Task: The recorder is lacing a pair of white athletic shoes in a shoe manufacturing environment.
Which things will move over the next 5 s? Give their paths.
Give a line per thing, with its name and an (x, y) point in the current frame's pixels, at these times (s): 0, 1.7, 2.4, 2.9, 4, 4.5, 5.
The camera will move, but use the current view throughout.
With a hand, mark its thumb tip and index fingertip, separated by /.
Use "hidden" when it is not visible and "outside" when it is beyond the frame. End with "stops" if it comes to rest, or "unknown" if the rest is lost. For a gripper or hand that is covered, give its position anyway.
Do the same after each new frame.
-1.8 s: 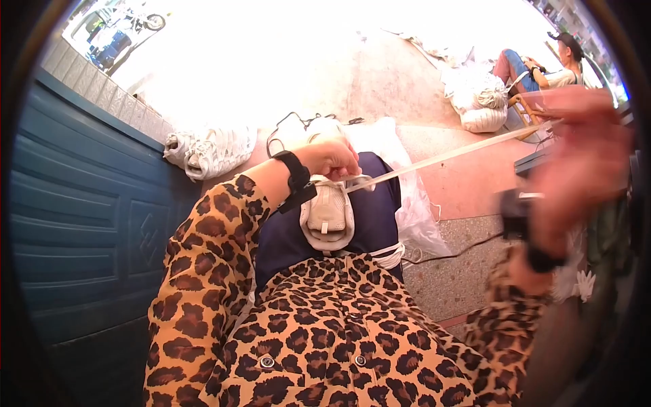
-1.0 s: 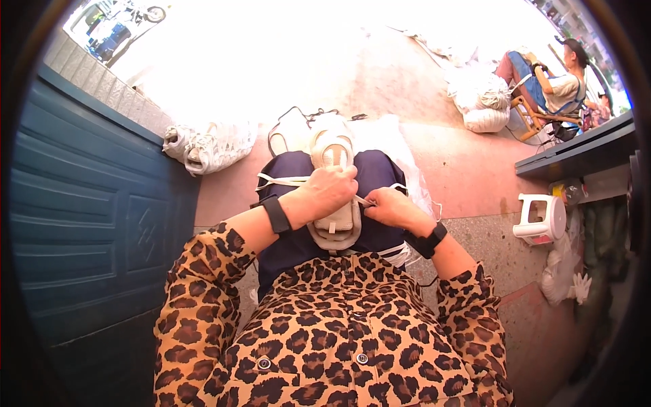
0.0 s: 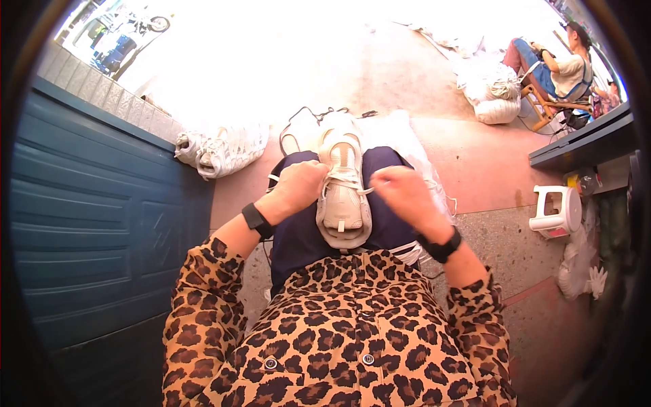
left hand: (321, 177)/(323, 172) (221, 100)/(222, 107) (302, 193)/(307, 195) (313, 193)/(312, 192) (318, 197)/(323, 188) (327, 190)/(329, 186) (333, 194)/(331, 192)

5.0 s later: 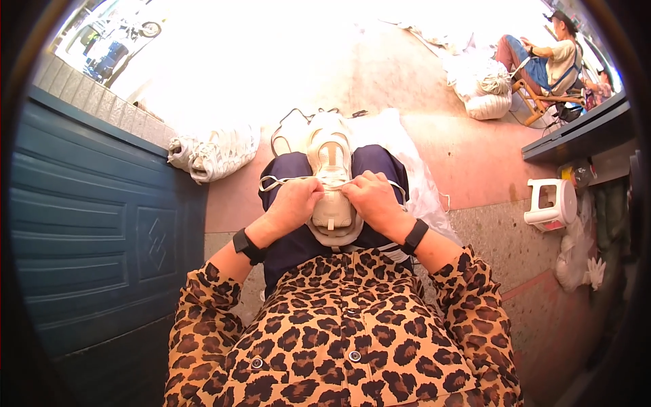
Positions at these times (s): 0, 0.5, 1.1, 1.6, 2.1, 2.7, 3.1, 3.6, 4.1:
left hand: (323, 193)/(322, 191) (328, 196)/(327, 198) (324, 195)/(326, 178) (332, 206)/(332, 202) (324, 222)/(330, 210) (323, 194)/(332, 173) (321, 199)/(332, 171) (288, 196)/(295, 185) (195, 175)/(195, 170)
right hand: (354, 199)/(351, 195) (369, 150)/(373, 154) (339, 197)/(340, 186) (361, 178)/(358, 182) (342, 197)/(343, 196) (346, 190)/(344, 180) (361, 177)/(358, 173) (362, 180)/(354, 172) (367, 168)/(368, 166)

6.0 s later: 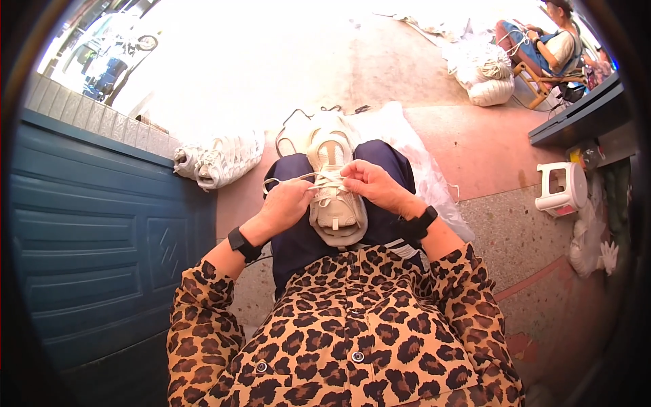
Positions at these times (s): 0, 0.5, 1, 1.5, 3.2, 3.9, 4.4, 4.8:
white flat shoelace: (329, 186) (319, 189) (328, 187) (329, 192) (351, 196) (350, 196) (337, 192) (335, 189)
left hand: (316, 190)/(312, 189) (278, 211)/(277, 206) (309, 175)/(309, 167) (270, 170)/(272, 176) (322, 183)/(319, 182) (325, 190)/(325, 184) (313, 187)/(319, 178) (316, 188)/(315, 184)
right hand: (344, 183)/(341, 179) (346, 193)/(343, 188) (342, 206)/(350, 202) (443, 215)/(438, 225) (508, 204)/(502, 202) (451, 185)/(440, 187) (386, 188)/(380, 194) (369, 198)/(375, 208)

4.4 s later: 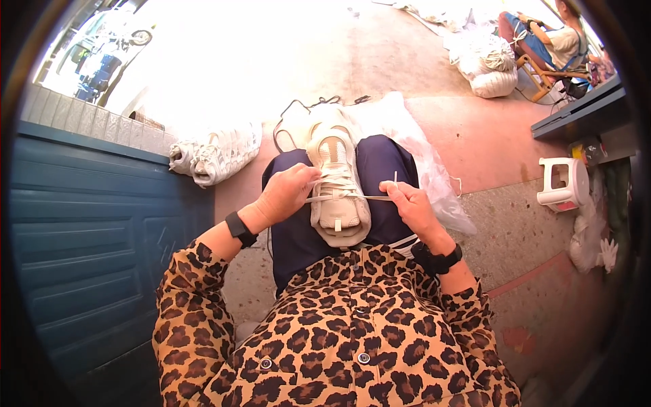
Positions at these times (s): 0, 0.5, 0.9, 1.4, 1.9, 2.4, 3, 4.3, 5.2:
white flat shoelace: (338, 190) (336, 187) (335, 187) (335, 185) (337, 191) (334, 191) (336, 186) (373, 180) (355, 205)
left hand: (312, 184)/(319, 176) (316, 186)/(315, 181) (313, 172)/(309, 168) (310, 174)/(307, 170) (223, 153)/(228, 156) (178, 158)/(183, 153) (310, 198)/(310, 195) (369, 180)/(370, 162) (318, 183)/(325, 174)
right hand: (390, 185)/(383, 191) (372, 196)/(377, 206) (370, 196)/(379, 205) (370, 200)/(377, 207) (452, 179)/(449, 189) (503, 151)/(498, 147) (369, 189)/(369, 188) (367, 199)/(365, 197) (535, 66)/(528, 82)

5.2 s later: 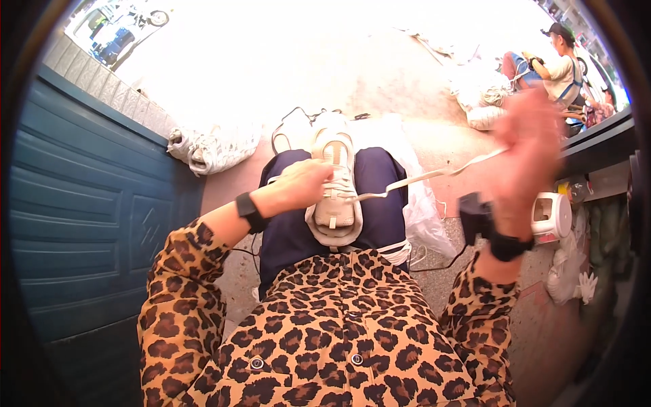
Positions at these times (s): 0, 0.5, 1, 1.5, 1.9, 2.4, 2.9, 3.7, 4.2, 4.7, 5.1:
white flat shoelace: (366, 195) (332, 183) (320, 186) (378, 125) (337, 189) (334, 189) (332, 188) (335, 187) (338, 186) (342, 183) (357, 198)
left hand: (319, 183)/(327, 176) (297, 190)/(297, 183) (294, 187)/(294, 179) (357, 215)/(364, 214) (209, 119)/(214, 120) (288, 177)/(294, 183) (304, 199)/(303, 198) (315, 199)/(308, 191) (322, 198)/(322, 191) (326, 180)/(319, 179) (332, 168)/(330, 168)
right hand: (530, 95)/(523, 107) (324, 202)/(326, 200) (333, 170)/(349, 187) (499, 15)/(467, 47) (443, 147)/(439, 154) (359, 206)/(361, 206) (358, 203)/(361, 200) (357, 207)/(363, 205) (364, 201)/(363, 199) (360, 211)/(358, 202) (507, 103)/(490, 91)

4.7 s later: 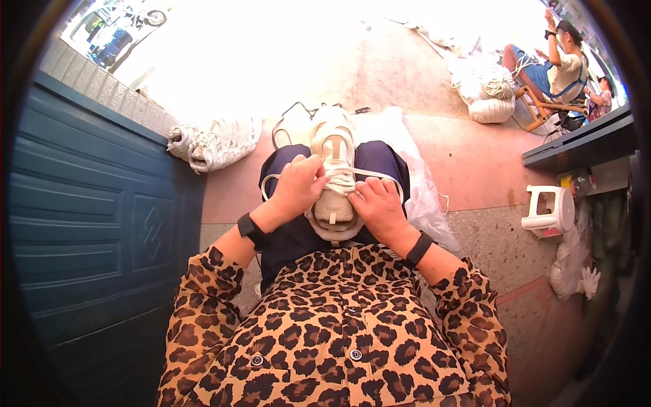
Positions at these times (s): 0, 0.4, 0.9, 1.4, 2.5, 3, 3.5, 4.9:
white flat shoelace: (340, 178) (352, 195) (333, 181) (334, 183) (333, 175) (314, 183) (320, 181) (353, 188)
left hand: (324, 176)/(316, 175) (330, 163)/(328, 164) (312, 199)/(307, 196) (311, 194)/(304, 206) (300, 202)/(302, 195) (308, 210)/(302, 212) (316, 206)/(304, 206) (312, 180)/(312, 180)
right hand: (359, 206)/(357, 198) (505, 95)/(487, 83) (325, 231)/(329, 233) (315, 217)/(325, 217) (313, 201)/(315, 199) (316, 195)/(317, 196) (322, 205)/(328, 206) (513, 163)/(507, 193)

